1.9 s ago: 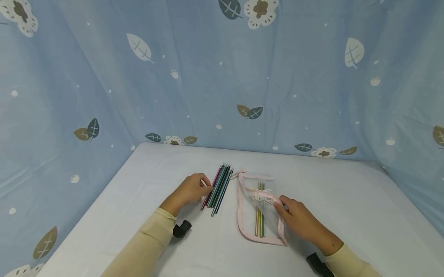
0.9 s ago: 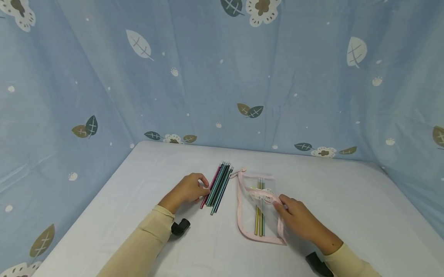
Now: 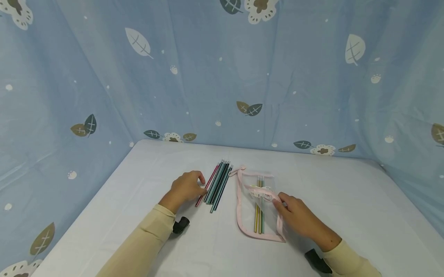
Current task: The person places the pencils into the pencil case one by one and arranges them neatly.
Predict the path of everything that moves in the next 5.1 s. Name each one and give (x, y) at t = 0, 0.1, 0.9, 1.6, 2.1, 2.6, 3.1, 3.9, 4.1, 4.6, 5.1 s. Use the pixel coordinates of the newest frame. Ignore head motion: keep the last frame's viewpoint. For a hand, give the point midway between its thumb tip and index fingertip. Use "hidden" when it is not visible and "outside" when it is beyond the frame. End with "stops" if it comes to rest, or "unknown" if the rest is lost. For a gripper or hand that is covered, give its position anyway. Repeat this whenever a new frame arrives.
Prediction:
red pencil: (207, 185) (207, 185) (205, 186) (211, 186) (216, 193) (217, 197) (221, 201) (228, 202) (230, 202) (235, 204) (245, 204)
left hand: (203, 190) (203, 191) (200, 191) (208, 191) (211, 198) (212, 203) (216, 206) (225, 207) (228, 207) (235, 207) (244, 207)

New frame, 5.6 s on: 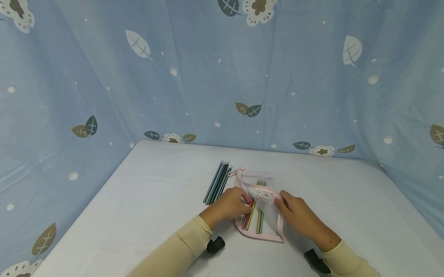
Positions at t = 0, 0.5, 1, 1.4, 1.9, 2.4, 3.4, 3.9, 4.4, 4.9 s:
left hand: (249, 209) (252, 212) (254, 215) (248, 206) (225, 184) (214, 182) (209, 184) (209, 186) (208, 184) (215, 182)

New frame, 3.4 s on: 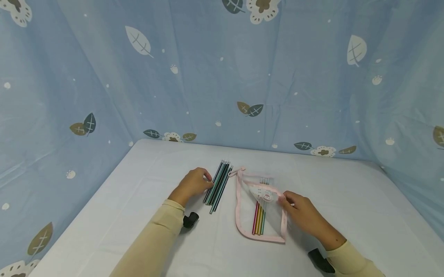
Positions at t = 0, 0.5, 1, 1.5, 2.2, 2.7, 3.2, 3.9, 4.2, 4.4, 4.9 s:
dark blue pencil: (213, 182) (212, 183) (211, 182) (217, 180) (221, 198) (220, 200) (226, 201) (238, 202) (242, 203) (245, 205) (249, 204)
left hand: (210, 185) (210, 187) (209, 185) (215, 182) (218, 202) (217, 205) (224, 205) (238, 202) (242, 203) (245, 204) (249, 204)

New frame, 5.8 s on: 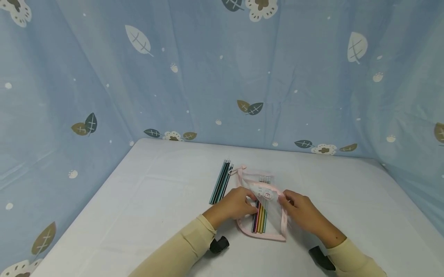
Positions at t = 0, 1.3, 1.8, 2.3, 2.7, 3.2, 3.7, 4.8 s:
left hand: (256, 209) (243, 194) (231, 186) (222, 180) (217, 180) (215, 183) (213, 183) (216, 182)

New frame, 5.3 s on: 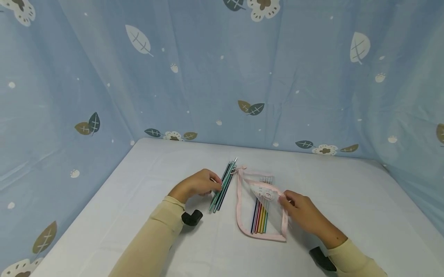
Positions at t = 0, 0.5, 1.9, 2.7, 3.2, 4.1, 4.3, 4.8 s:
light teal pencil: (223, 185) (224, 197) (234, 201) (240, 202) (243, 205) (246, 207) (249, 207) (254, 209)
left hand: (221, 189) (221, 200) (235, 201) (240, 201) (244, 204) (248, 206) (250, 207) (254, 208)

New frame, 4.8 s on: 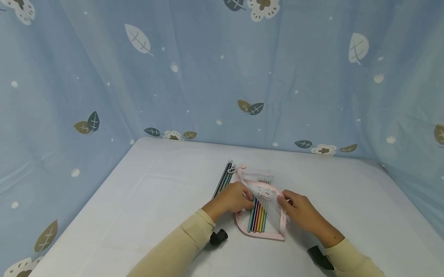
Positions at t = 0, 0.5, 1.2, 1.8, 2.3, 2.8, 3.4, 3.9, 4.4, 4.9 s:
left hand: (253, 206) (257, 208) (250, 204) (228, 182) (219, 180) (218, 181) (218, 184) (217, 185) (215, 184) (225, 188)

